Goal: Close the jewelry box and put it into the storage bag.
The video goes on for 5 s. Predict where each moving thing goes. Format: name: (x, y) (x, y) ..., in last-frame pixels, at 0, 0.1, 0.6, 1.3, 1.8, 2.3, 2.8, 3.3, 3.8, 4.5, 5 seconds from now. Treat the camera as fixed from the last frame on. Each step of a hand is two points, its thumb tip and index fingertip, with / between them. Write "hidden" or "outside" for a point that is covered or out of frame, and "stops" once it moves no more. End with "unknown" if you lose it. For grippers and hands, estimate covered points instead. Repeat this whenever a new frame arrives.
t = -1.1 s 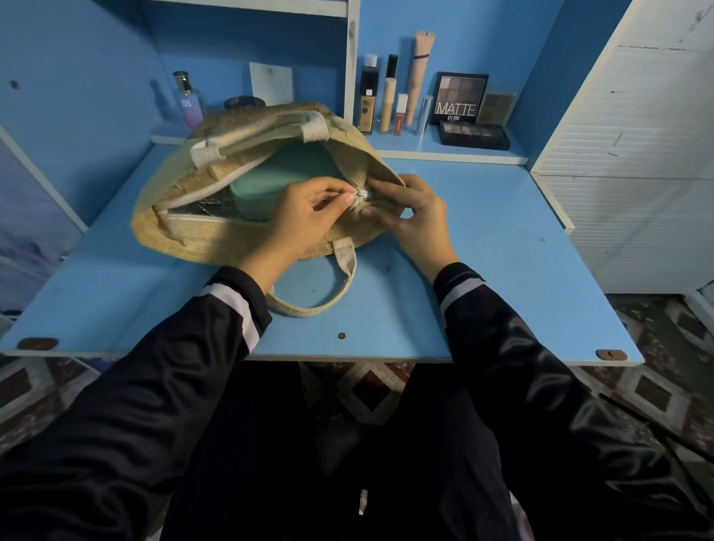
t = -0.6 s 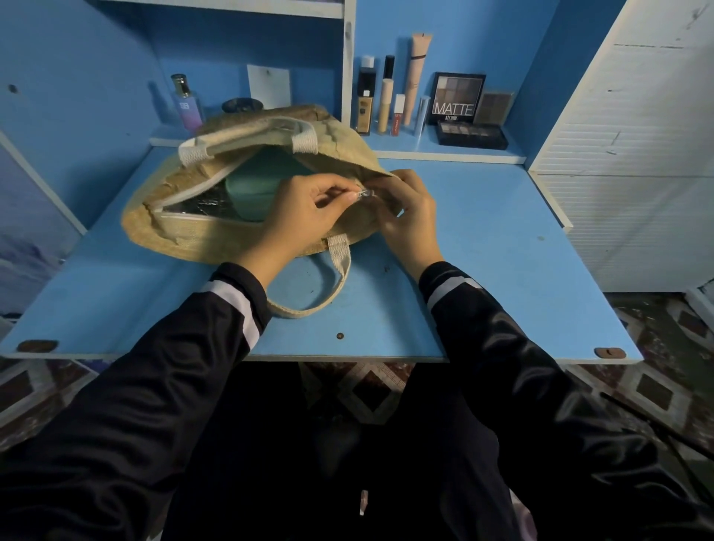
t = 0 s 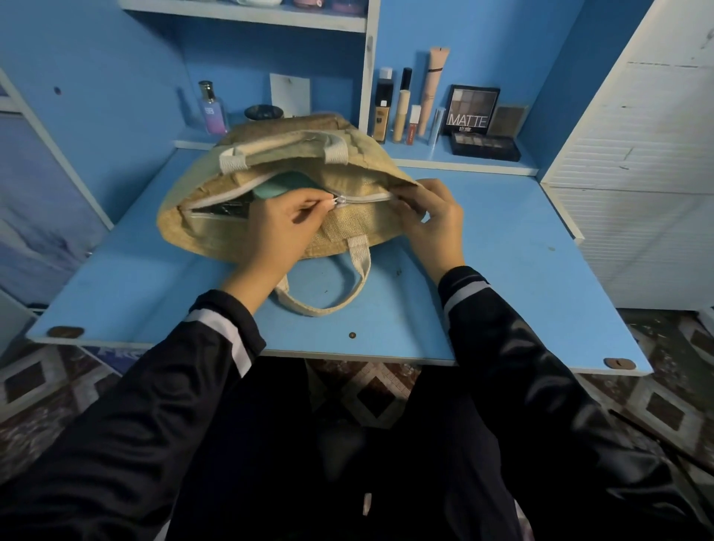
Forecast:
beige zippered tote bag: (292, 187) (293, 190) (293, 191) (290, 192) (282, 189) (269, 188) (270, 185) (277, 190) (279, 190) (294, 162) (311, 147)
left hand: (327, 204)/(327, 195) (329, 207)/(329, 196) (330, 208)/(332, 198) (263, 213)/(257, 199) (169, 206)/(161, 200) (150, 205)/(145, 204) (138, 200)/(144, 203) (151, 208)/(157, 198) (180, 250)/(171, 192) (151, 169)/(132, 116) (167, 62)/(170, 39)
right hand: (398, 201)/(395, 192) (401, 203)/(397, 191) (370, 210)/(366, 192) (377, 199)/(372, 196) (370, 194)/(367, 192) (361, 194)/(361, 191) (362, 189)/(361, 186) (381, 203)/(376, 180) (377, 243)/(377, 181) (401, 199)/(423, 136) (408, 86)/(435, 45)

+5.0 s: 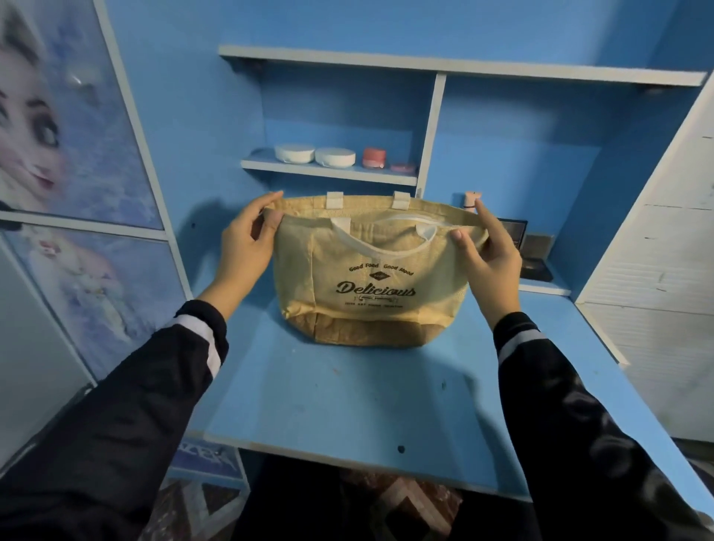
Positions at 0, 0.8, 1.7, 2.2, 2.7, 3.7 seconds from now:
beige zippered tote bag: (373, 271) (385, 269) (516, 274) (519, 274) (521, 276) (514, 269)
left hand: (277, 212)/(281, 196) (341, 278)/(316, 218) (471, 276)/(462, 222) (472, 283)/(458, 228) (467, 282)/(451, 228) (463, 264)/(448, 220)
right hand: (454, 233)/(474, 204) (424, 282)/(461, 236) (562, 287)/(608, 249) (558, 293)/(608, 255) (559, 294)/(608, 258) (553, 278)/(592, 248)

